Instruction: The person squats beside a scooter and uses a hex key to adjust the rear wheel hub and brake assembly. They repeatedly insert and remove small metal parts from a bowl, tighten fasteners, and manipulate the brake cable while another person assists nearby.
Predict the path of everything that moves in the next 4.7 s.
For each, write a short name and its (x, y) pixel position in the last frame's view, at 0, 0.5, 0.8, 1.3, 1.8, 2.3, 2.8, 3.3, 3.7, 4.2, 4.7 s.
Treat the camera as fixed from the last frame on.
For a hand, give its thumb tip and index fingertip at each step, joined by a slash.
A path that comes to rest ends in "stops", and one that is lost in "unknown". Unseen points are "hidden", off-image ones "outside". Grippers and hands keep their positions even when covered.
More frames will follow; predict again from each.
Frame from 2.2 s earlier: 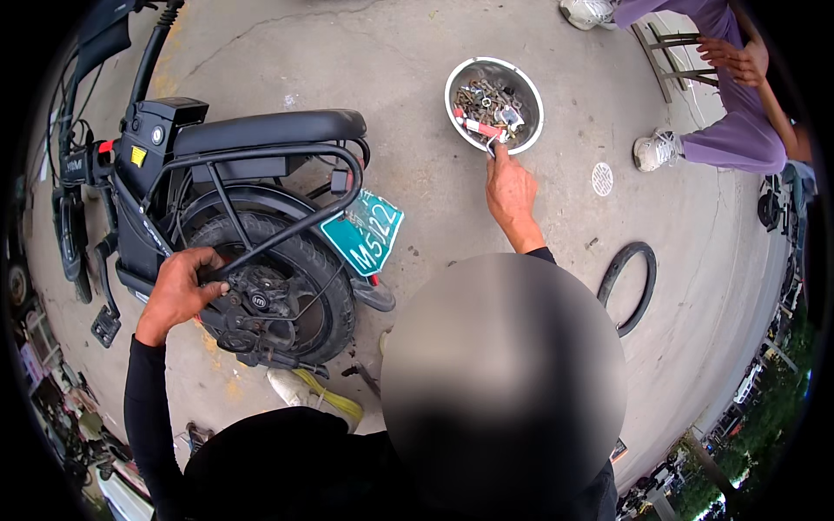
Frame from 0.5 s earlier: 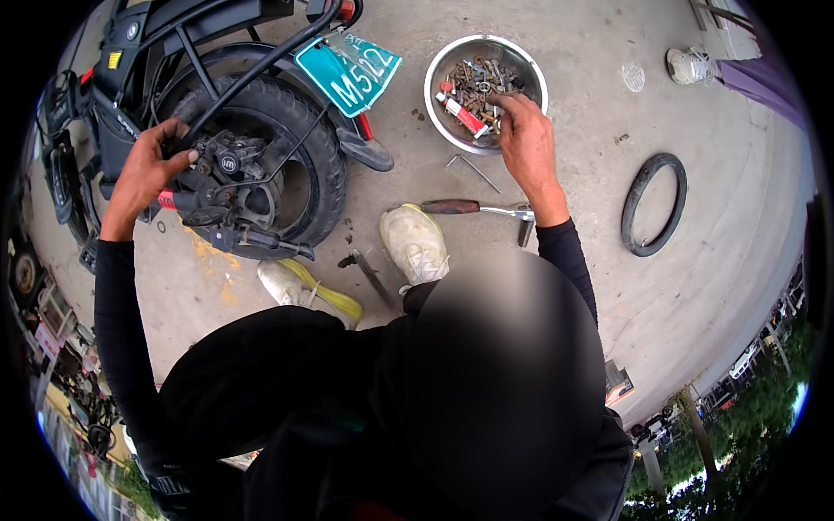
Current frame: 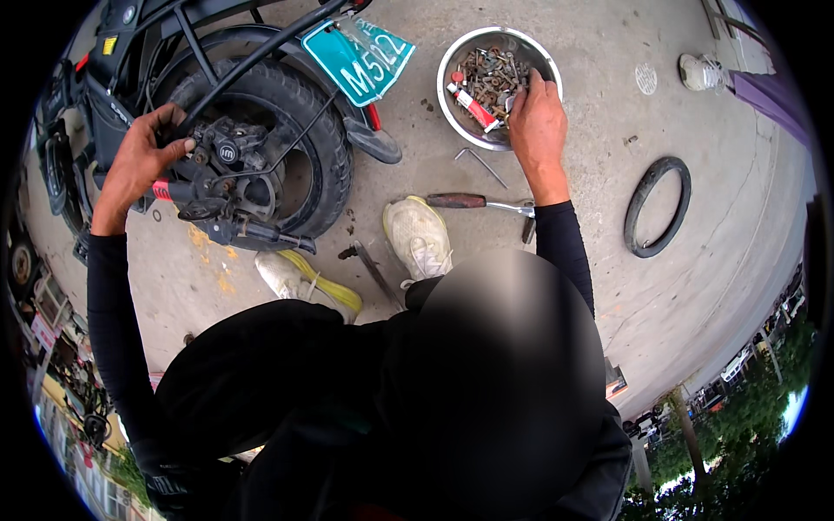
metal bowl of small hardware: (499, 89) (499, 88) (486, 99) (473, 111) (482, 92) (481, 98) stops
right hand: (518, 95)/(525, 78) (481, 101)/(500, 80) (478, 99)/(484, 78) (511, 145)/(532, 135) (506, 123)/(500, 119) (503, 131)/(496, 129) (477, 112)/(470, 80) (490, 117)/(494, 93) (467, 123)/(467, 101) (523, 120)/(530, 100) (442, 127)/(456, 96)

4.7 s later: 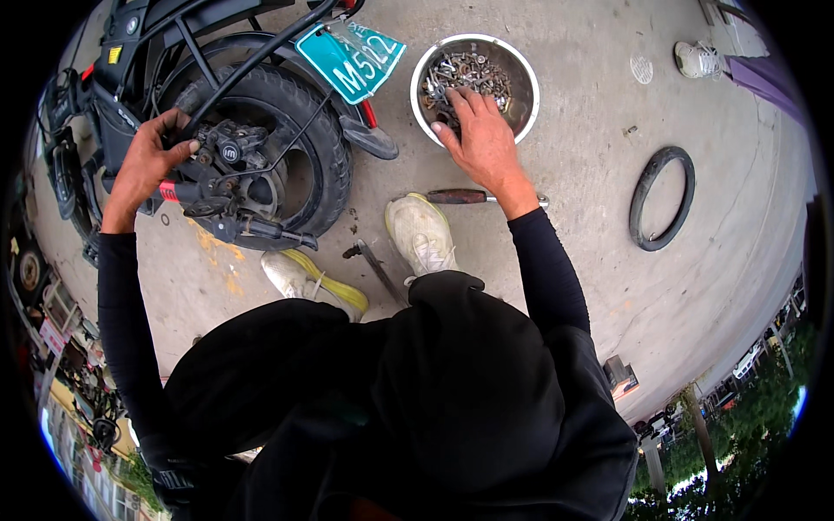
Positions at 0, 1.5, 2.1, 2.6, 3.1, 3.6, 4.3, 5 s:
right hand: (439, 125)/(452, 94) (446, 109)/(453, 81) (459, 164)/(464, 154) (473, 181)/(479, 178) (470, 182)/(474, 174) (476, 177)/(479, 168) (485, 159)/(488, 151) (480, 137)/(485, 136)

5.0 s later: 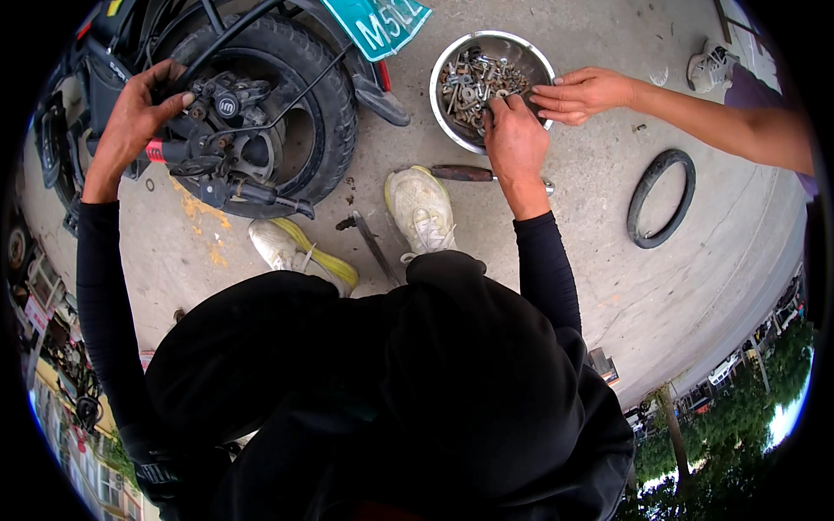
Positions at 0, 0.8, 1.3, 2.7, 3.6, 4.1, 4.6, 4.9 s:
flat metal washer: hidden hidden hidden (290, 108) (254, 93) (259, 86) stops
left hand: (189, 95)/(181, 80) (188, 95)/(184, 68) (187, 99)/(184, 75) (192, 91)/(180, 71) (207, 114)/(191, 123) (203, 114)/(196, 103) (208, 112)/(193, 119) (216, 104)/(197, 106)
right hand: (491, 114)/(496, 113) (504, 89)/(504, 74) (512, 104)/(509, 96) (291, 104)/(291, 98) (257, 88)/(259, 87) (260, 81)/(260, 78) (263, 75)/(264, 69) (262, 77)/(266, 64)

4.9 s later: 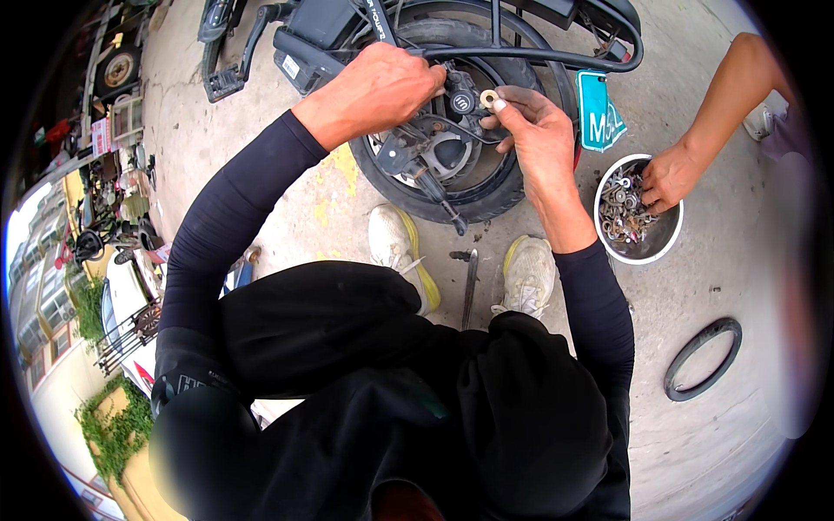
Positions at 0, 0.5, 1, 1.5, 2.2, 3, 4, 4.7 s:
left hand: (443, 91)/(424, 80) (435, 93)/(414, 81) (421, 94)/(410, 79) (433, 90)/(411, 81) (436, 93)/(414, 81) (446, 94)/(420, 80) (438, 91)/(409, 82) (448, 86)/(420, 80)

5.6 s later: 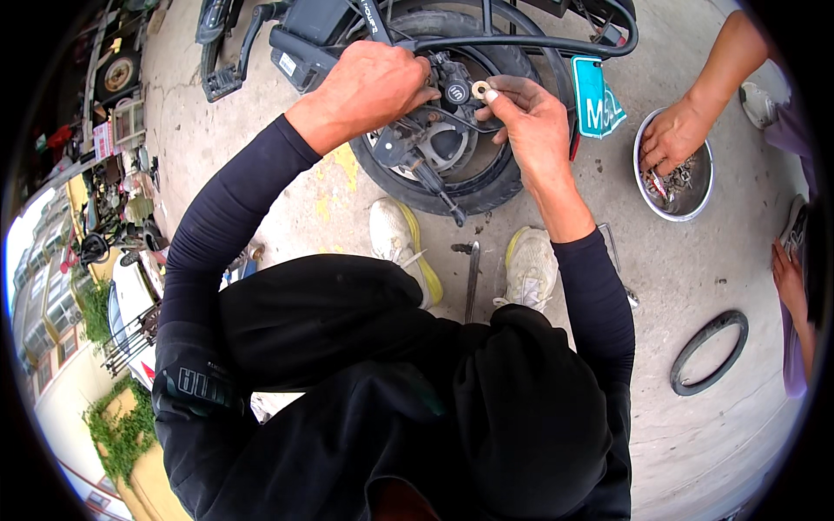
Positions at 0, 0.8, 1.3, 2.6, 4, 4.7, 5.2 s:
flat metal washer: (480, 89) (479, 89) (479, 92) (447, 69) (445, 77) stops
short metal bolt: hidden hidden (387, 66) (433, 71) stops
left hand: (429, 90)/(410, 75) (422, 87)/(416, 77) (388, 73)/(386, 61) (423, 72)/(426, 60) (425, 77)/(431, 62) stops
right hand: (488, 91)/(487, 81) (487, 90)/(486, 81) (488, 94)/(484, 84) (455, 67)/(459, 61) (455, 75)/(484, 61) (457, 100)/(460, 70) (456, 106)/(453, 80)

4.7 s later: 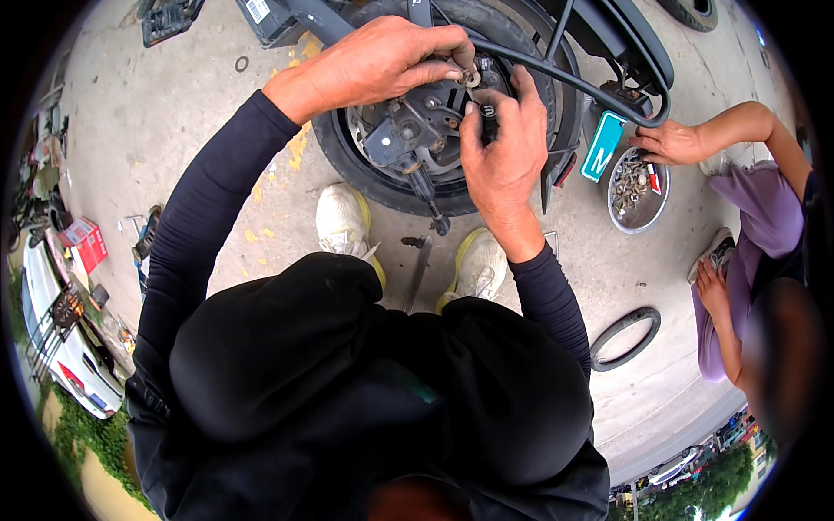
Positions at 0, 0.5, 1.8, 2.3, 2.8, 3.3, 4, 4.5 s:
left hand: (453, 72)/(467, 59) (454, 70)/(465, 59) (467, 72)/(476, 54) (465, 63)/(467, 54) (469, 67)/(474, 53) (466, 63)/(469, 51) (461, 63)/(466, 51) (460, 67)/(463, 52)
right hand: (473, 106)/(492, 79) (466, 110)/(476, 83) (458, 113)/(475, 84) (463, 115)/(472, 88) (470, 81)/(493, 69) (474, 80)/(491, 65) (468, 75)/(494, 60) (467, 82)/(490, 64)

